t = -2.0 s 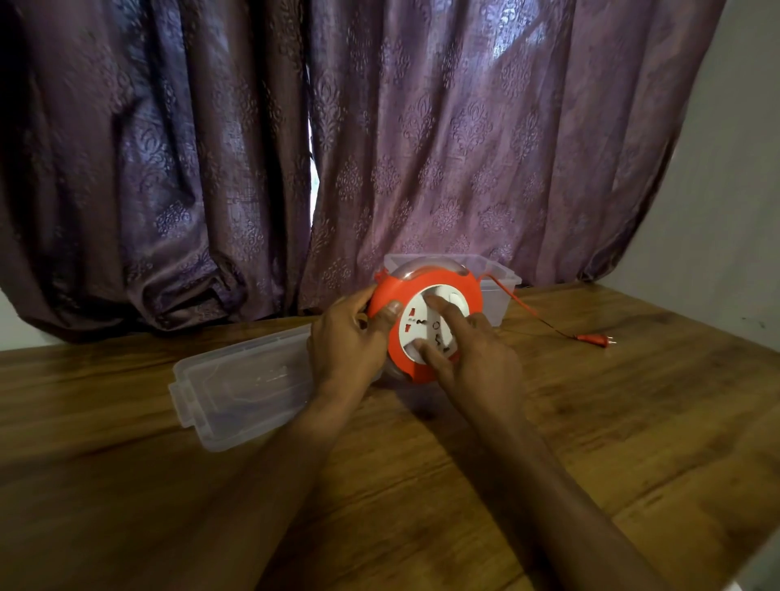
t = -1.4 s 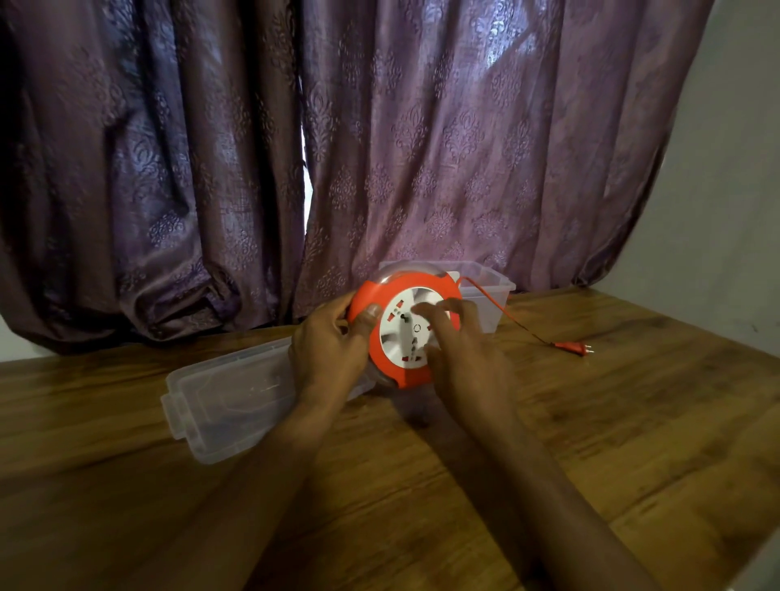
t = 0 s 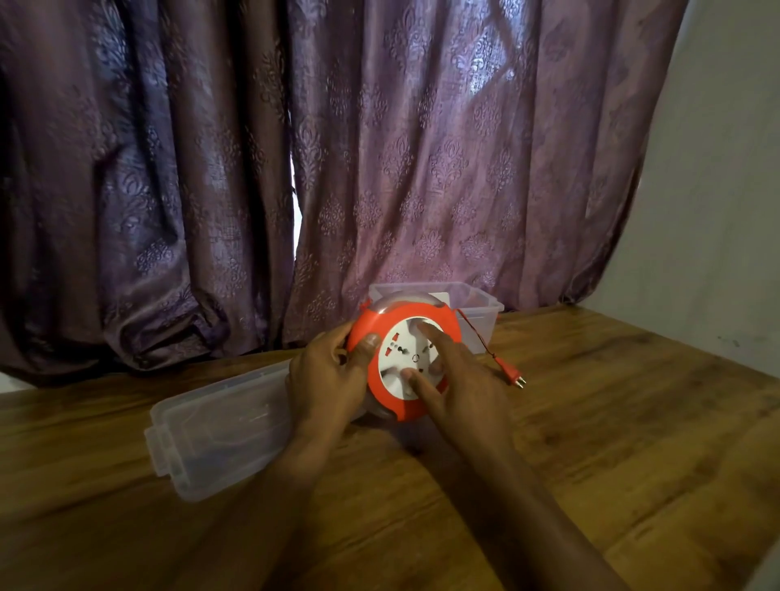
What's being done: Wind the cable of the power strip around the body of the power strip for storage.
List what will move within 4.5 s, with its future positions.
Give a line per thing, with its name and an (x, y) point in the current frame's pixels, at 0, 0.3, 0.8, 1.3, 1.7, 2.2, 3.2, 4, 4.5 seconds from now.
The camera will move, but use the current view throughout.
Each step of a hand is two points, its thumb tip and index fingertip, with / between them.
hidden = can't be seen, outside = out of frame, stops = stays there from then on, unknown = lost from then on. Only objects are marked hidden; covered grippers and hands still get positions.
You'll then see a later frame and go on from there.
left hand: (377, 328)/(366, 318) (369, 327)/(358, 320) (369, 326)/(358, 317) (372, 326)/(365, 319) (380, 330)/(369, 320) (392, 339)/(379, 320) (366, 327)/(356, 317) (379, 340)/(369, 330) (372, 353)/(364, 332)
right hand: (406, 369)/(418, 322) (428, 405)/(395, 358) (414, 413)/(378, 370) (426, 413)/(380, 360) (402, 384)/(404, 333) (400, 370)/(434, 334) (414, 413)/(383, 341) (412, 385)/(408, 333) (394, 413)/(393, 344)

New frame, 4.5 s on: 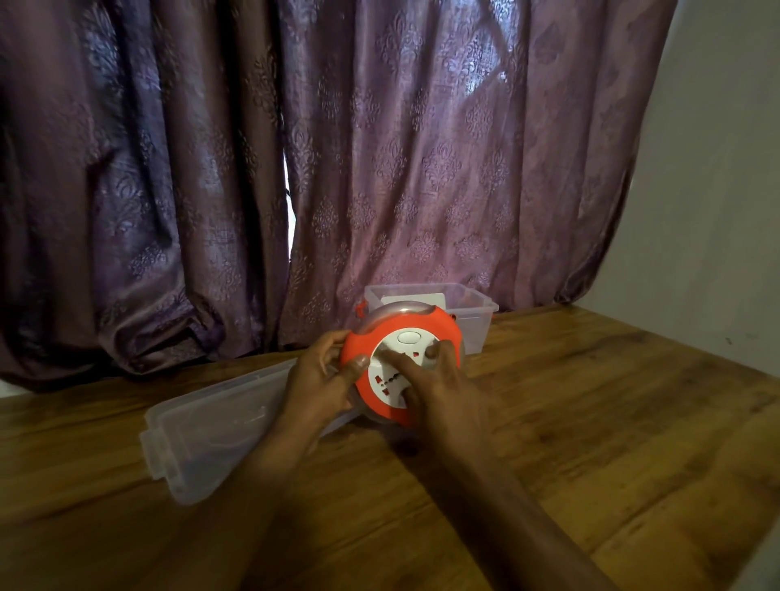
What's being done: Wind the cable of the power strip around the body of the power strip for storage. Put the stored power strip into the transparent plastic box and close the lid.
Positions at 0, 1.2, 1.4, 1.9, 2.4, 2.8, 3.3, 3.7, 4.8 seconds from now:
orange and white round power strip reel: (403, 364) (415, 383) (421, 388) (422, 385) (414, 364) (388, 349) (402, 356) (403, 354) (347, 344)
left hand: (367, 354)/(358, 333) (384, 364)/(381, 331) (391, 367)/(389, 332) (393, 366)/(390, 332) (380, 350)/(375, 323) (354, 335)/(349, 315) (371, 341)/(361, 316) (373, 343)/(365, 320) (311, 335)/(310, 334)
right hand: (389, 413)/(387, 345) (488, 323)/(452, 349) (475, 326)/(453, 339) (482, 327)/(506, 311) (479, 328)/(501, 310) (403, 398)/(374, 343) (403, 380)/(393, 329) (403, 379)/(397, 328) (426, 332)/(421, 301)

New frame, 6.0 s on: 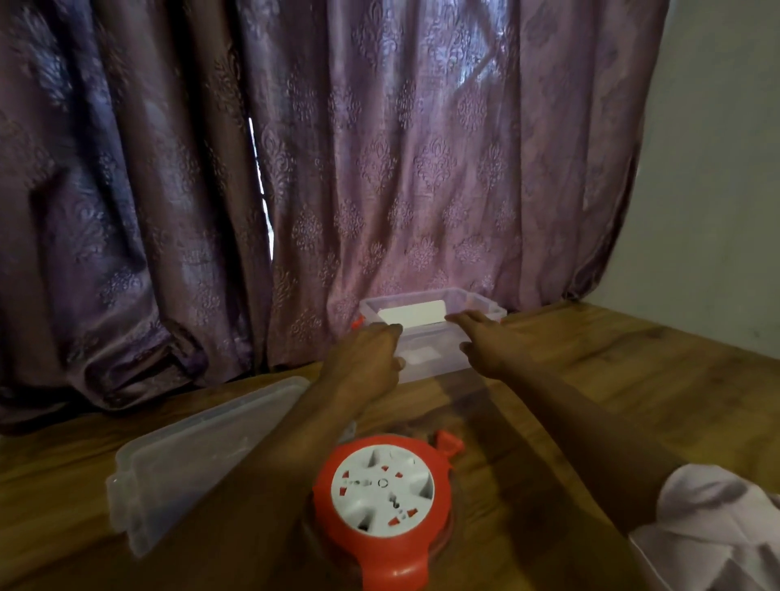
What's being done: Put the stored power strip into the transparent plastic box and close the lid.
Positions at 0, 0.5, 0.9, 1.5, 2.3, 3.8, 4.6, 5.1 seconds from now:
orange and white round power strip reel: (383, 500) (383, 500) (383, 500) (383, 500) (361, 453) (532, 430) (499, 415) (498, 416)
transparent plastic box with red latches: (429, 335) (473, 358) (586, 441) (573, 497) stops
transparent plastic lid: (219, 457) (219, 457) (219, 457) (219, 457) (219, 457) (219, 457) (219, 457) (237, 449)
left hand: (399, 357)/(398, 332) (410, 347)/(417, 336) (442, 373)/(463, 360) (398, 396)/(390, 407) (350, 418)/(332, 409) (550, 383)/(578, 370) (473, 393)/(487, 375) (290, 486)/(275, 457)
right hand: (463, 342)/(449, 313) (500, 365)/(502, 361) (514, 423)/(514, 412) (451, 500)/(460, 452) (382, 450)/(416, 393) (613, 391)/(606, 379) (592, 376)/(575, 367) (375, 436)/(360, 427)

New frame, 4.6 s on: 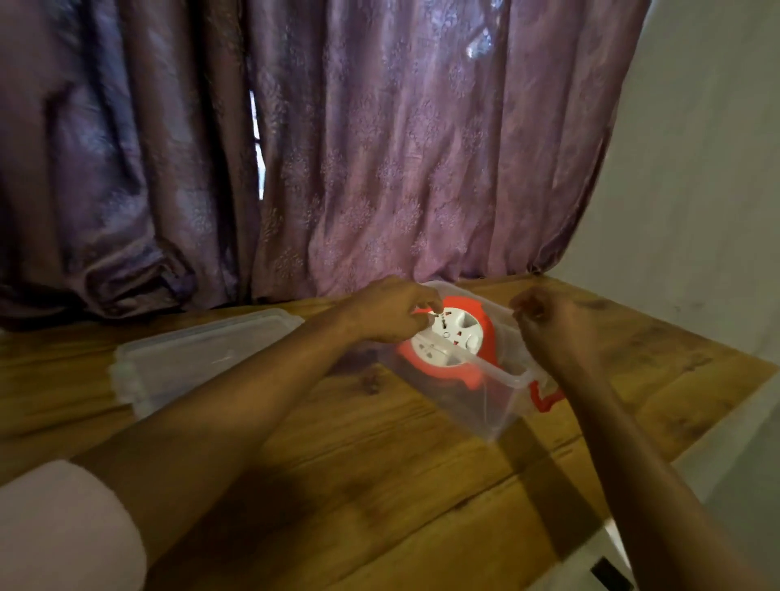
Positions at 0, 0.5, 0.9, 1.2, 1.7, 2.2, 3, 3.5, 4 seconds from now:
orange and white round power strip reel: (447, 340) (446, 341) (446, 341) (446, 341) (446, 341) (446, 341) (446, 341) (438, 339) (416, 341)
transparent plastic box with red latches: (466, 362) (466, 362) (466, 362) (466, 362) (466, 362) (466, 362) (466, 362) (460, 363) (434, 362)
transparent plastic lid: (207, 357) (221, 354) (219, 338) (298, 244) (413, 237) (462, 305) (464, 323) (459, 321) (435, 318)
left hand: (428, 320)/(441, 309) (270, 383)/(258, 362) (265, 334)/(259, 327) (300, 218)/(294, 229) (357, 242)/(356, 254) (427, 303)/(423, 318) (435, 323)/(427, 332) (395, 291)/(398, 289) (368, 272)/(357, 264)
right hand: (524, 313)/(512, 306) (344, 343)/(332, 335) (336, 358)/(334, 336) (342, 334)/(344, 323) (509, 263)/(504, 259) (558, 302)/(545, 305) (563, 325)/(566, 321) (544, 322)/(544, 313) (502, 301)/(496, 301)

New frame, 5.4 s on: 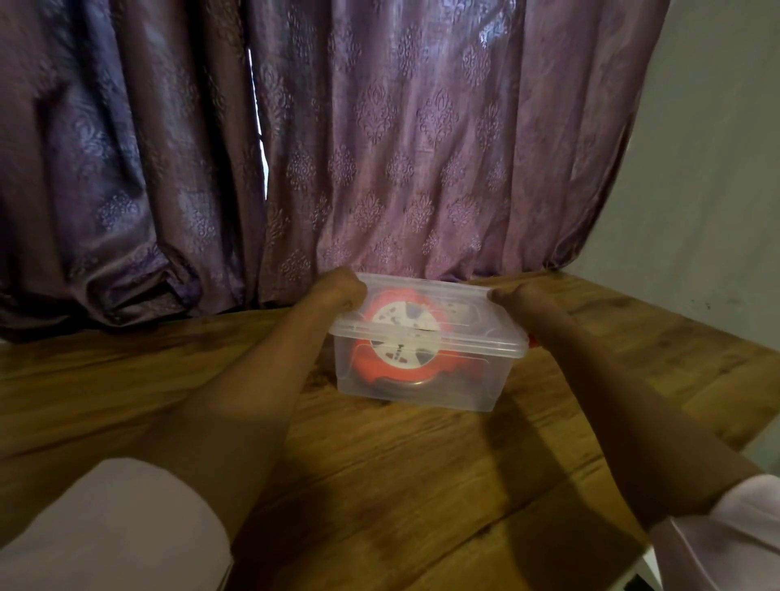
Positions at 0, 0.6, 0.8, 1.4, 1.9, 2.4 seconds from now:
orange and white round power strip reel: (403, 338) (403, 338) (403, 338) (403, 338) (377, 304) (381, 280)
transparent plastic box with red latches: (425, 358) (425, 358) (425, 358) (425, 358) (396, 329) (387, 302)
transparent plastic lid: (428, 313) (418, 309) (418, 309) (414, 309) (399, 284) (387, 267)
left hand: (353, 288)/(344, 285) (532, 337)/(493, 297) (525, 358)/(487, 295) (520, 360)/(496, 300) (405, 316)/(389, 298) (394, 289)/(382, 272)
right hand: (490, 289)/(497, 299) (497, 284)/(499, 292) (484, 302)/(502, 311) (498, 302)/(498, 303) (423, 292)/(429, 299) (423, 309)/(410, 267)

